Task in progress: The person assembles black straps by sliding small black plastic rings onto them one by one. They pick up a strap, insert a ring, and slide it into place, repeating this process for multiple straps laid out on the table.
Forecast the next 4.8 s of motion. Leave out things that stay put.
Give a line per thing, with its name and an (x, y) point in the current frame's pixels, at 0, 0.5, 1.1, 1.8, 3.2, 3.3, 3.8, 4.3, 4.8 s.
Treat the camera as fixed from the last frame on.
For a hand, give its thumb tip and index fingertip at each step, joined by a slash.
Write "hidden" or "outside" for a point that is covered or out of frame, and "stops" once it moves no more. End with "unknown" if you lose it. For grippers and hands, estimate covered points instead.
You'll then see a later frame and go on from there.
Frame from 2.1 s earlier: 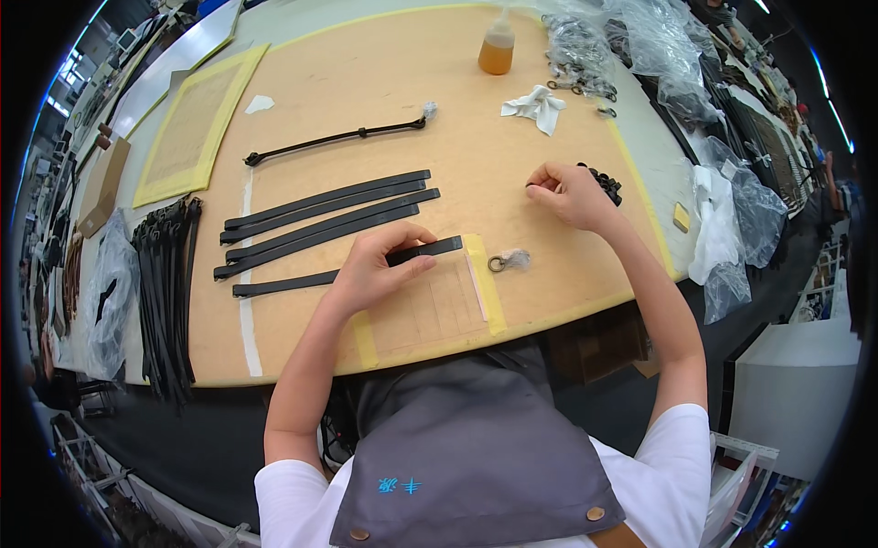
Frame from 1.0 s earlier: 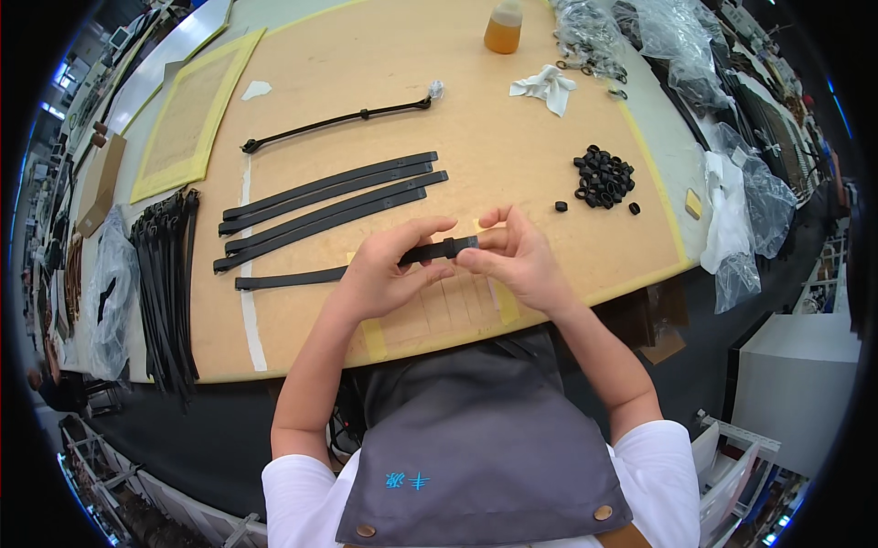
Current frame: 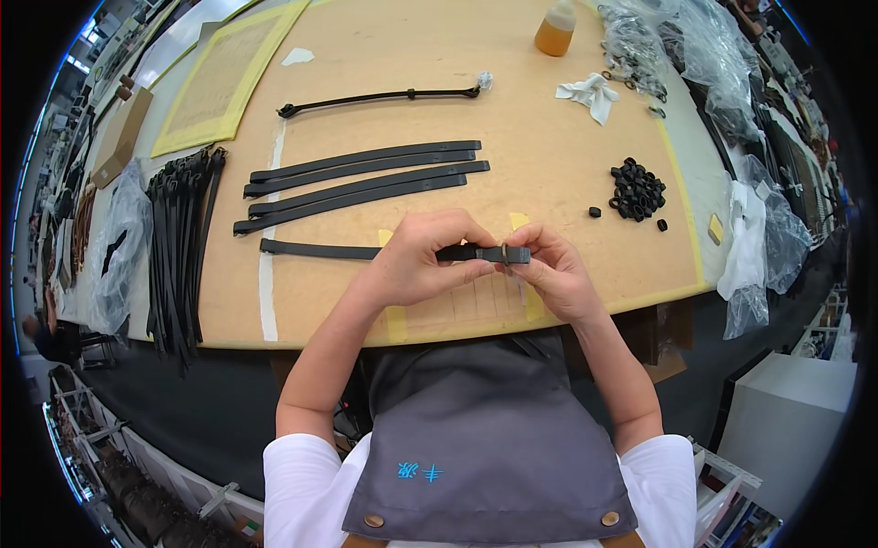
black strap: (391, 253) (391, 263) (380, 271) (376, 279) (362, 293) (368, 291) (360, 294) (346, 292) (343, 294)
small black ring: (468, 252) (471, 275) (473, 282) (476, 284) hidden hidden hidden hidden hidden
plastic-wrapped metal clasp: (506, 258) (506, 287) hidden hidden hidden hidden hidden hidden hidden
left hand: (488, 267)/(486, 245) (483, 284)/(491, 267) (481, 293)/(481, 270) (478, 295)/(476, 274) (472, 309)/(476, 291) (475, 312)/(478, 296) (474, 325)/(481, 306) (466, 326)/(464, 302) (481, 325)/(471, 316)
right hand: (516, 261)/(512, 242) (524, 277)/(510, 264) (492, 284)/(491, 285) (493, 282)/(494, 290) (483, 295)/(479, 302) (487, 301)/(482, 306) (483, 306)/(480, 323) (467, 303)/(474, 321) (493, 312)/(491, 315)

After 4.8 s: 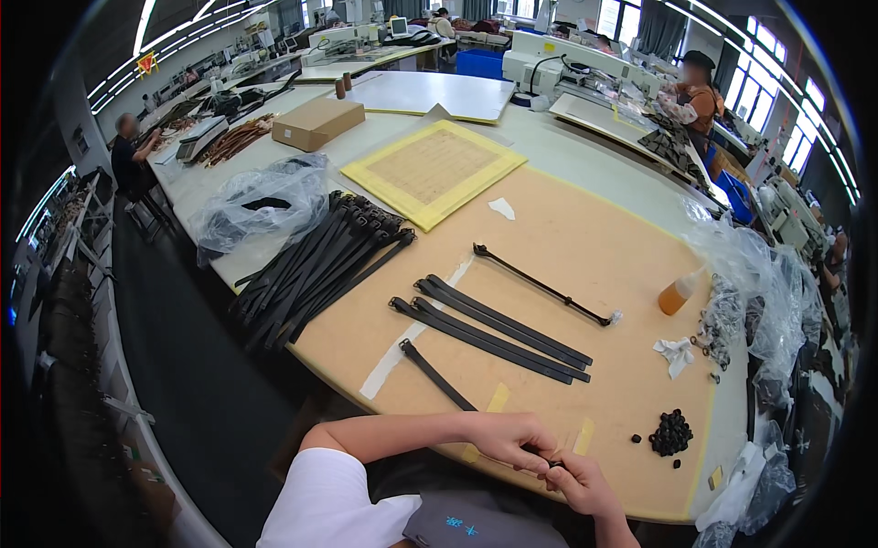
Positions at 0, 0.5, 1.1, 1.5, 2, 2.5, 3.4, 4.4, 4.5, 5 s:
black strap: (468, 407) (476, 419) (526, 362) (535, 295) stops
black strap: (477, 342) (477, 342) (477, 342) (477, 342) (480, 362) (507, 395) (507, 405) (496, 402) stops
small black ring: (635, 438) (635, 438) (635, 438) (635, 438) (635, 438) (614, 440) (581, 447) (549, 422) stops
pile of black rings: (671, 433) (671, 433) (671, 433) (671, 433) (671, 433) (671, 433) (671, 433) (661, 420) stops
left hand: (542, 473)/(534, 466) (535, 490)/(532, 485) (496, 357)/(505, 342) (515, 286)/(520, 277) (526, 399)/(529, 387) (559, 435)/(563, 424) (561, 443)/(564, 432) (551, 433)/(562, 424) (549, 432)/(560, 423) (557, 433)/(564, 421)
right hand: (549, 471)/(542, 473) (541, 488)/(538, 486) (602, 397)/(606, 419) (609, 316)/(618, 316) (555, 417)/(561, 407) (610, 445)/(618, 433) (589, 448)/(586, 439) (652, 416)/(675, 403) (651, 412)/(671, 400) (706, 373)/(709, 377)

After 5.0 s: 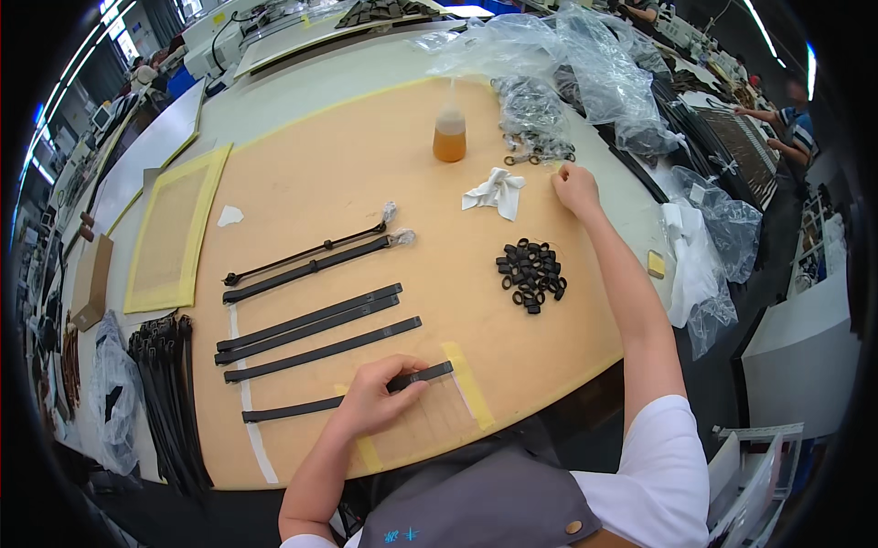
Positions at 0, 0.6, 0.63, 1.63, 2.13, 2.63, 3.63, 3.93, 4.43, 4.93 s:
black strap: (347, 399) (323, 408) (319, 412) (316, 450) (320, 448) (324, 447) (329, 443) (331, 442) (319, 443) (336, 352)
small black ring: (406, 379) (386, 377) (385, 380) (397, 410) (403, 425) (408, 422) hidden hidden hidden hidden
plastic-wrapped metal clasp: (558, 173) (442, 353) (441, 357) (442, 427) hidden hidden hidden hidden (440, 428) (428, 318)
left hand: (425, 386)/(423, 367) (408, 381)/(404, 362) (407, 383)/(403, 364) (422, 429)/(418, 422) (418, 429)/(410, 412) (421, 425)/(412, 409) (421, 423)/(421, 402) (416, 433)/(423, 408) (412, 447)/(401, 447) (315, 369)/(305, 345)
right hand: (555, 177)/(563, 177) (451, 364)/(453, 356) (450, 366)/(452, 360) (435, 422)/(429, 414) (426, 417)/(430, 417) (425, 415)/(434, 414) (421, 416)/(427, 414) (423, 418)/(423, 415) (426, 444)/(436, 437) (400, 326)/(427, 336)

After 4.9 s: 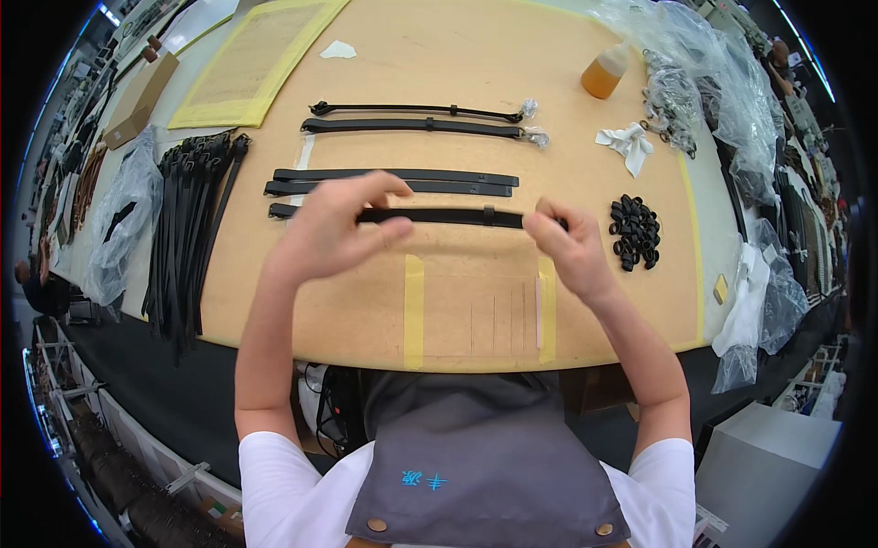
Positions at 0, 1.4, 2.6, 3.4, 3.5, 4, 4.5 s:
black strap: (446, 215) (417, 130) stops
black strap: (288, 211) (436, 257) (422, 265) (418, 258) stops
small black ring: hidden (609, 244) (549, 275) (564, 271) (565, 269) (561, 257) (531, 264)
plastic-wrapped metal clasp: (560, 222) (535, 139) stops
left hand: (405, 227)/(405, 195) (510, 276)/(515, 255) (506, 282)/(509, 265) (499, 271)/(505, 256) (502, 273)/(507, 259) (502, 276)/(508, 260) (499, 274)/(511, 253)
right hand: (525, 218)/(544, 241) (597, 240)/(605, 243) (552, 285)/(556, 260) (576, 264)/(564, 248) (577, 264)/(565, 248) (571, 261)/(563, 241) (539, 273)/(542, 255)

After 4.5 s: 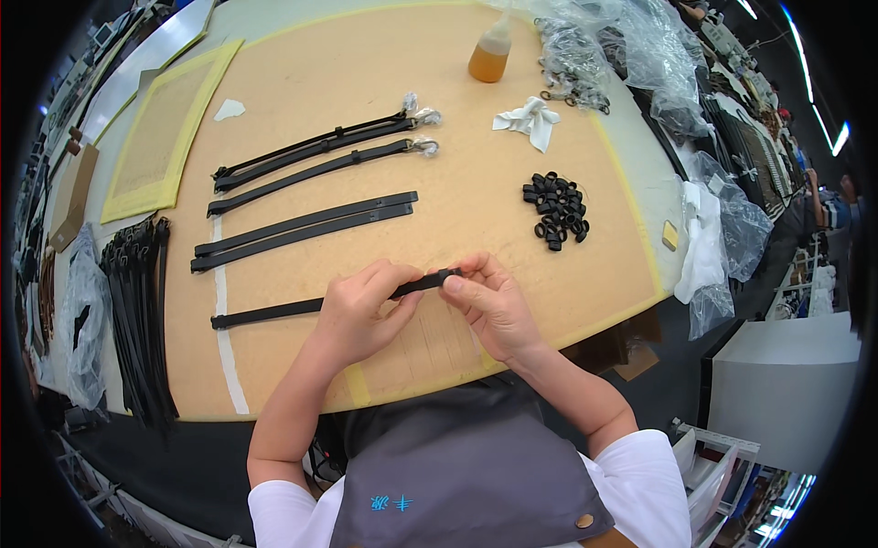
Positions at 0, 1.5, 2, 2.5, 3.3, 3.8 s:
small black ring: (444, 277) (407, 291) (408, 296) (399, 288) stops
crumpled white cloth: (528, 122) (528, 122) (528, 122) (506, 136) (657, 162) (657, 162)
pile of black rings: (556, 208) (556, 208) (556, 208) (556, 208) (544, 232) (552, 245)
bunch of wrapped metal clasps: (573, 79) (572, 139) (571, 148) (592, 152) (592, 152) (579, 151)
right hand: (454, 283)/(454, 264) (548, 97)/(553, 83) (523, 112)/(519, 99) (524, 134)/(525, 124) (527, 241)/(525, 214) (597, 127)/(596, 118)

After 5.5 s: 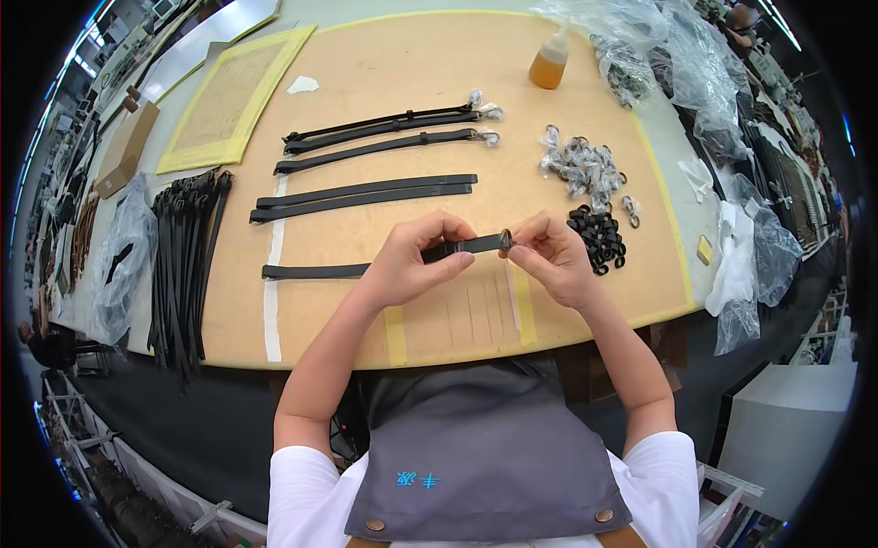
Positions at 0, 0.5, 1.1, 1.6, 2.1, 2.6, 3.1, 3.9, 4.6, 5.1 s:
black strap: (379, 269) (378, 299) (374, 309) (373, 310) (372, 316) (373, 317) (373, 317) (370, 312) (365, 313) (348, 323)
small black ring: (450, 248) (449, 295) (453, 308) (457, 318) (471, 321) (469, 323) (469, 323) hidden hidden hidden
plastic-wrapped metal clasp: (508, 242) (485, 297) (494, 324) hidden hidden hidden hidden hidden hidden hidden
left hand: (466, 260)/(467, 240) (470, 306)/(468, 291) (467, 336)/(472, 327) (464, 328)/(464, 309) (462, 331)/(461, 310) (464, 335)/(462, 312) (463, 331)/(465, 313) (468, 337)/(465, 317) (460, 347)/(460, 330) (445, 362)/(450, 334)
right hand: (513, 253)/(518, 245) (504, 295)/(495, 283) (480, 339)/(480, 328) (484, 317)/(484, 322) (482, 321)/(484, 326) (480, 321)/(482, 327) (478, 324)/(486, 330) (471, 325)/(475, 331) (463, 337)/(466, 343) (446, 343)/(449, 356)

